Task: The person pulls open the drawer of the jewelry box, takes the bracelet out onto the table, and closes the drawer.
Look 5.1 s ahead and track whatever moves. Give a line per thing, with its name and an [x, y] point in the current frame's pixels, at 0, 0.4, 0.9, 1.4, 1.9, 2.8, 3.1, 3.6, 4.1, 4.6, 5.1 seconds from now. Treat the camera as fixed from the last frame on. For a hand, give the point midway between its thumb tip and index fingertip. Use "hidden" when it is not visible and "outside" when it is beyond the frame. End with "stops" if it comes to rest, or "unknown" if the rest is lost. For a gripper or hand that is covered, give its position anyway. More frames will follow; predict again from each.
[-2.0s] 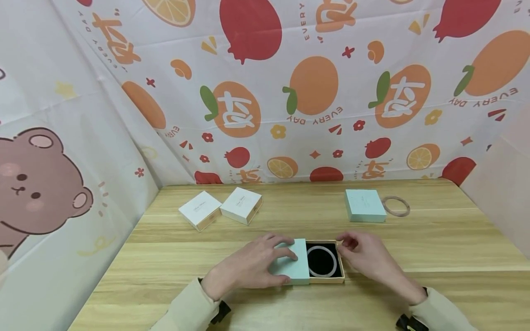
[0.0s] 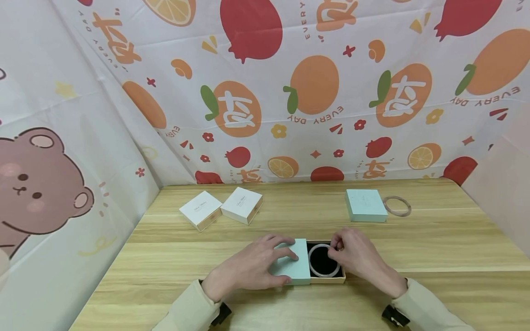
pale translucent bangle: [324, 260] [327, 258] [328, 258] [328, 252] [327, 227] [333, 220] [333, 222] [327, 224] [330, 217] stops
right hand: [319, 252] [322, 248] [323, 250] [324, 243] [325, 222] [324, 219] [321, 221] [322, 229] stops

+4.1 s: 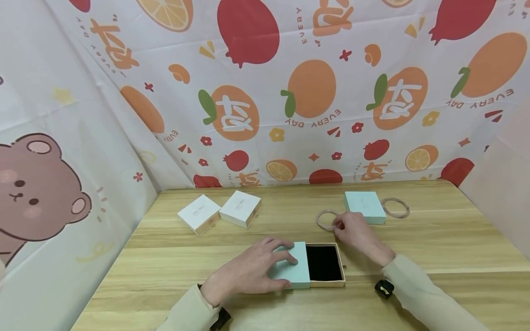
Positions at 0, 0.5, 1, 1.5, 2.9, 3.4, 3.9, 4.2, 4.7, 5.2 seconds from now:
right hand: [321, 229] [320, 229] [321, 229] [319, 229] [323, 257] [318, 259] [314, 258] [312, 259] stops

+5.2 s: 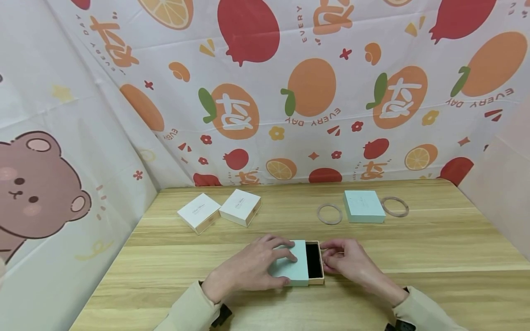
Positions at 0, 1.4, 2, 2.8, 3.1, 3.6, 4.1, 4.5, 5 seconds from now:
mint green jewelry box: [296, 263] [292, 263] [290, 263] [289, 263] [290, 259] [293, 241] [295, 222] [297, 217] [301, 214]
right hand: [308, 258] [299, 260] [294, 260] [295, 261] [303, 259] [316, 256] [319, 254] stops

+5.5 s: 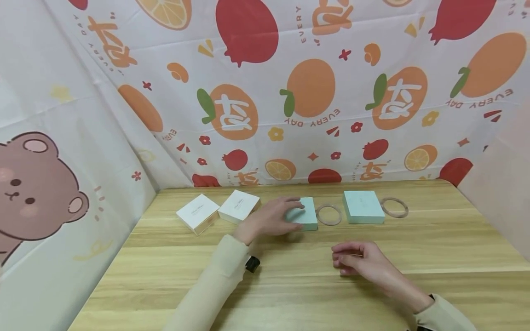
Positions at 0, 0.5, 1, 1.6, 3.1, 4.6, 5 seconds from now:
white jewelry box: [239, 207] [239, 207] [241, 208] [242, 211] [249, 254] [255, 268] [260, 268]
left hand: [289, 219] [245, 218] [230, 221] [233, 225] [239, 259] [243, 274] [248, 275]
right hand: [322, 256] [322, 257] [321, 257] [320, 258] [317, 264] [297, 267] [277, 267]

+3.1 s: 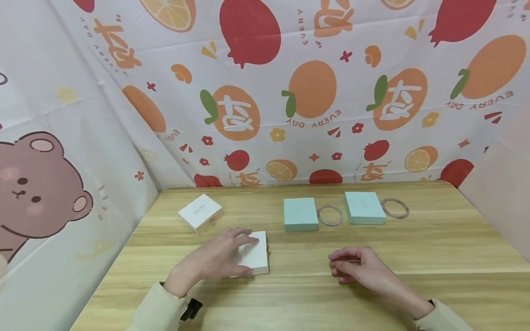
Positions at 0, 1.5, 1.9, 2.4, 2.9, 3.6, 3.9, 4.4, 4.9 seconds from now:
white jewelry box: [251, 253] [256, 267] [262, 267] [262, 267] [262, 267] [261, 266] [263, 267] stops
left hand: [241, 258] [244, 273] [249, 274] stops
right hand: [318, 263] [299, 266] [278, 266] [268, 262] [266, 262] [267, 265] [269, 266] [273, 266] [279, 264]

